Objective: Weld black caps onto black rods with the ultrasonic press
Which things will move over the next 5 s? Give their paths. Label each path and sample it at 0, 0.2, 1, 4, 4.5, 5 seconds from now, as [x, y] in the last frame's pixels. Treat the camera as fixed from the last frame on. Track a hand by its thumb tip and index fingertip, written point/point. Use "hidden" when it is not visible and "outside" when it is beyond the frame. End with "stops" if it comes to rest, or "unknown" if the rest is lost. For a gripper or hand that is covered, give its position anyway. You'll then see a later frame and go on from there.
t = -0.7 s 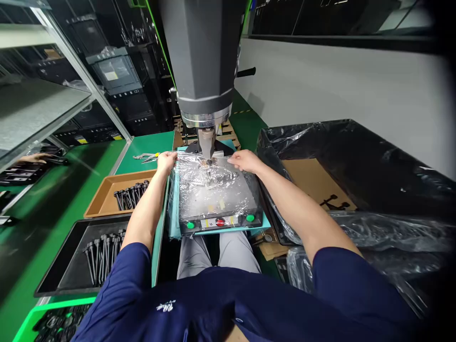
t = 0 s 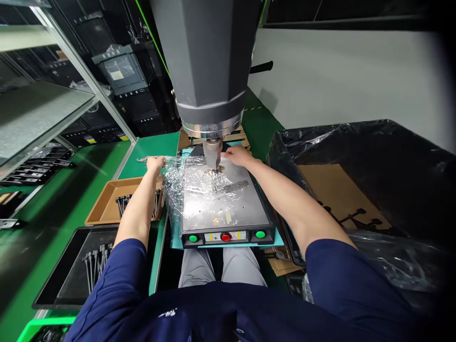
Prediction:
clear plastic film sheet: [199, 181] [197, 182] [212, 193] [229, 208] [227, 236] [224, 231]
left hand: [165, 157]/[163, 160] [167, 159]/[162, 159] [193, 241]/[193, 243] [178, 250]/[183, 243] [183, 288]/[182, 289] unknown
right hand: [220, 154]/[229, 160] [222, 155]/[229, 161] [271, 189]/[268, 186] unknown

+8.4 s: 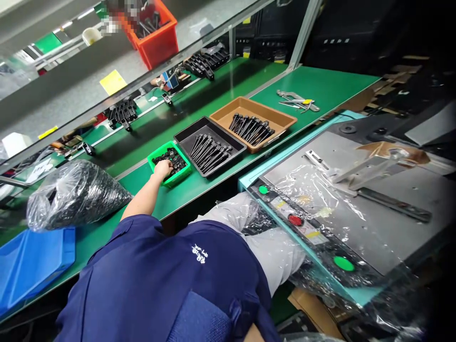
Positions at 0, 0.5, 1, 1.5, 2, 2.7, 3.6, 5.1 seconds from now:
clear plastic film sheet: [303, 219] [303, 219] [303, 219] [303, 219] [303, 219] [303, 219] [303, 219] [311, 211]
black rod: hidden hidden hidden [287, 210] [285, 214] [305, 214] [392, 160] [388, 154]
small black cap: hidden hidden hidden [285, 200] [287, 204] [306, 205] [419, 140] [415, 139]
left hand: [172, 170]/[173, 167] [201, 147]/[199, 145] [282, 185]/[288, 178] [279, 204]/[289, 197] [281, 207]/[294, 199] [301, 213]/[320, 206] [407, 149]/[406, 137] [339, 156]/[339, 154]

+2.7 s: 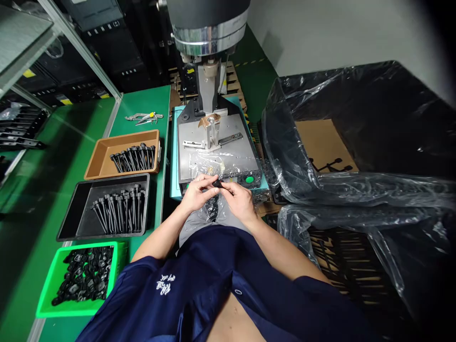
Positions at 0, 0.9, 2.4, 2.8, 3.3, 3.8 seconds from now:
clear plastic film sheet: [219, 171] [219, 171] [222, 175] [224, 180] [225, 166] [218, 158]
black rod: [221, 186] [214, 131] [209, 132] stops
small black cap: [216, 182] [211, 118] stops
left hand: [219, 190]/[220, 177] [212, 124]/[207, 119] [199, 142]/[197, 141] [191, 164]/[190, 163] [224, 136]/[223, 131] [207, 130]/[199, 135]
right hand: [222, 188]/[219, 186] [239, 166]/[236, 161] [266, 177]/[268, 180] [265, 168]/[270, 168] [250, 140]/[248, 120] [232, 118]/[236, 119]

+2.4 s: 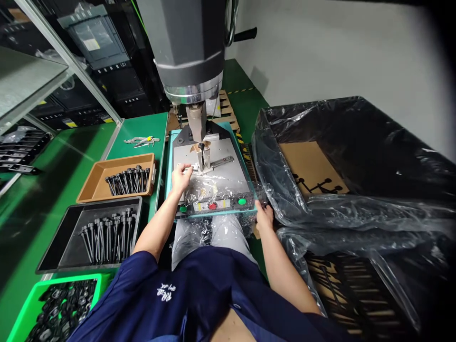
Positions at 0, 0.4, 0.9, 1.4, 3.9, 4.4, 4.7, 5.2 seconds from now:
clear plastic film sheet: [214, 199] [216, 204] [214, 193] [208, 185] [196, 173] stops
left hand: [191, 168]/[190, 166] [184, 188]/[184, 186] [213, 164]/[213, 159] [198, 159]/[191, 163] unknown
right hand: [258, 202]/[260, 204] [255, 193]/[260, 193] [236, 170]/[234, 152] [220, 148]/[224, 148] [242, 201]/[251, 196] [244, 203]/[250, 197] [249, 198]/[255, 193] [229, 172]/[236, 160]

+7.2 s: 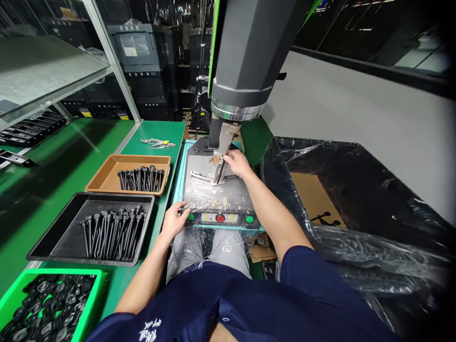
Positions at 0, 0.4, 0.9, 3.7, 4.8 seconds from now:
black rod: [221, 171] [217, 194] [144, 233] hidden hidden
small black cap: [225, 159] [223, 182] hidden hidden hidden
black rod: hidden hidden hidden [318, 214] [216, 217]
left hand: [189, 210]/[188, 204] [215, 207]/[217, 198] [144, 239]/[147, 234] [186, 200]/[183, 197] [205, 209]/[205, 199]
right hand: [223, 157]/[224, 158] [224, 179]/[225, 183] [197, 202]/[193, 202] [303, 214]/[307, 209] [226, 234]/[220, 222]

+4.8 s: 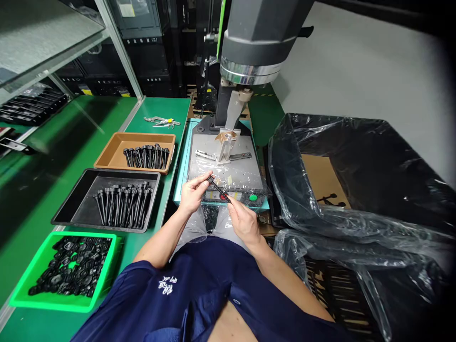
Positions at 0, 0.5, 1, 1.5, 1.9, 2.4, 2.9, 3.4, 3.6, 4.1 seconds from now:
clear plastic film sheet: [222, 190] [222, 190] [222, 190] [222, 190] [222, 190] [222, 190] [222, 190] [235, 185] [240, 183] [230, 170]
black rod: [221, 191] [220, 189] [221, 192] [231, 186] [228, 148] [227, 145] stops
small black cap: [211, 180] [210, 178] [212, 181] [226, 172] [228, 136] stops
left hand: [210, 182]/[211, 174] [209, 179]/[207, 177] [211, 182]/[210, 181] [230, 174]/[224, 170] [230, 138]/[228, 134] [231, 134]/[231, 134] [225, 131]/[226, 129] [221, 176]/[223, 173] [244, 169]/[243, 154] [228, 140]/[218, 146]
right hand: [230, 207]/[225, 196] [231, 204]/[226, 193] [232, 205]/[226, 195] [239, 201]/[238, 188] [249, 209]/[251, 196] [250, 221]/[250, 211] [262, 203]/[264, 197] [262, 174]/[266, 176] [256, 164]/[260, 161] [242, 135]/[250, 138]

